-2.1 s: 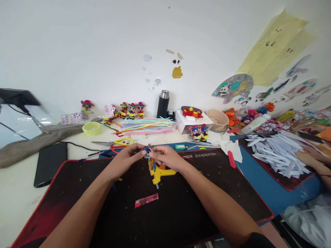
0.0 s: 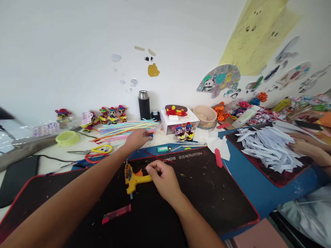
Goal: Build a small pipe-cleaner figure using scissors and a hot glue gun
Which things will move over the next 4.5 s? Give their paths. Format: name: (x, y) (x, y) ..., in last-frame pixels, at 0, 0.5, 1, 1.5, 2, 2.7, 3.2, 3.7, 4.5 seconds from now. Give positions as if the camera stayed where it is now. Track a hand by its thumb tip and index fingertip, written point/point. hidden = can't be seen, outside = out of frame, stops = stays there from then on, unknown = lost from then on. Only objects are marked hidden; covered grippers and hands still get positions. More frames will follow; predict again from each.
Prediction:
yellow hot glue gun: (133, 180) (133, 180) (133, 180) (133, 180) (133, 179) (144, 172) (163, 161) (164, 167) (154, 170)
short yellow pipe cleaner: (82, 187) (82, 187) (82, 187) (82, 187) (82, 187) (82, 187) (85, 192) (91, 193) (90, 189)
short blue pipe cleaner: (81, 200) (81, 200) (81, 200) (81, 200) (81, 200) (81, 200) (97, 192) (104, 190) (102, 186)
left hand: (151, 137)/(149, 135) (147, 137)/(150, 135) (146, 136)/(148, 133) (134, 141)/(135, 138) (74, 156)/(78, 153) (74, 199)/(86, 186) (89, 190)/(93, 191) (96, 190)/(99, 193) (95, 187)/(98, 189)
right hand: (147, 167)/(146, 171) (146, 174)/(144, 176) (144, 176)/(143, 178) (144, 180)/(143, 182) (143, 182)/(143, 174) (152, 176)/(153, 169) (165, 167)/(171, 172) (166, 173)/(172, 179) (158, 178)/(164, 180)

